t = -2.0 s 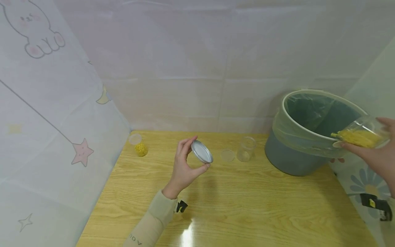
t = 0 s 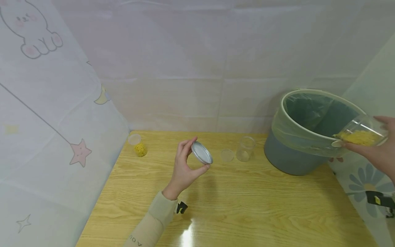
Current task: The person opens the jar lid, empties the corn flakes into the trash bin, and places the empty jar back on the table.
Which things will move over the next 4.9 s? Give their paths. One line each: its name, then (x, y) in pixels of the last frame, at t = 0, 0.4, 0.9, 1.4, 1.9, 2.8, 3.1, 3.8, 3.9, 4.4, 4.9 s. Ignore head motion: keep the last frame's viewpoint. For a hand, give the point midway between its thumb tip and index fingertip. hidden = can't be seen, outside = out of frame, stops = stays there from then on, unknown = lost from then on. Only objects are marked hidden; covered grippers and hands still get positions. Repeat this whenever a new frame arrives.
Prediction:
wide clear plastic jar: (363, 132) (361, 131) (360, 130) (360, 129) (360, 129) (359, 129) (358, 128) stops

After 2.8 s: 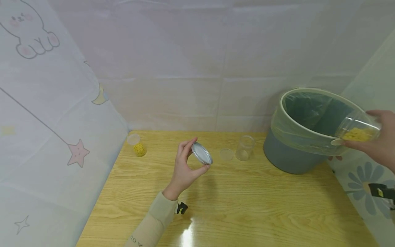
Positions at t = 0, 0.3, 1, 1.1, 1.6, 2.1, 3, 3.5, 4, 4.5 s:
wide clear plastic jar: (358, 128) (357, 126) (356, 126) (357, 126) (354, 125) (354, 125) (344, 123) (343, 115) (340, 115) (338, 114)
right hand: (367, 125) (365, 123) (368, 125) (369, 125) (366, 124) (365, 123) (355, 123) (361, 111) unknown

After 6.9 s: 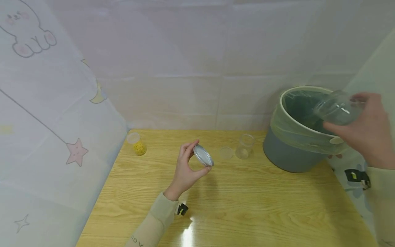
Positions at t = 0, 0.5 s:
right hand: (350, 109) (341, 109)

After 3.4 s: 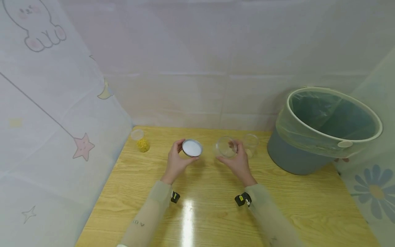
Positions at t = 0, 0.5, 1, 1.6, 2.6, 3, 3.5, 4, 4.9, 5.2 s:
wide clear plastic jar: (226, 148) (218, 148) (213, 149) (209, 149) stops
left hand: (195, 149) (194, 148) (194, 151) (192, 154) (190, 150) (186, 144) (175, 147) (156, 138) (140, 132) (141, 134)
right hand: (228, 149) (220, 149) (216, 149) (214, 150) (214, 144) (214, 139) (212, 146) (211, 157) (212, 161) (214, 161)

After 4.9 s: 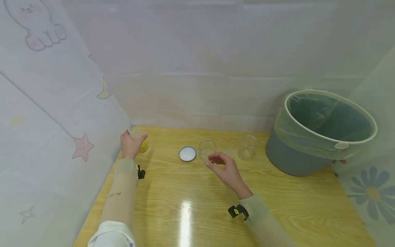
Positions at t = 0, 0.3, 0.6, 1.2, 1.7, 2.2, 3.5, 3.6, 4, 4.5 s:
small lidded jar of corn kernels: (139, 141) (141, 142) (144, 143) (146, 134) (158, 131) (175, 132) (213, 153) (214, 154) (214, 158) (214, 158)
left hand: (139, 132) (140, 135) (142, 135) (147, 127) (158, 120) (177, 121) (219, 145) (220, 147) (226, 152) (227, 153)

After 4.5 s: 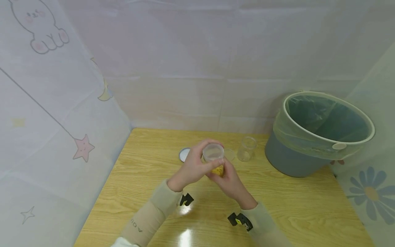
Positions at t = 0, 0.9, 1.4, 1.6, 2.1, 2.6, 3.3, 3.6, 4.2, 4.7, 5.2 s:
right hand: (210, 165) (212, 160) (214, 161) (216, 161) (217, 157) (217, 158) (217, 159) (217, 160) (216, 163) stops

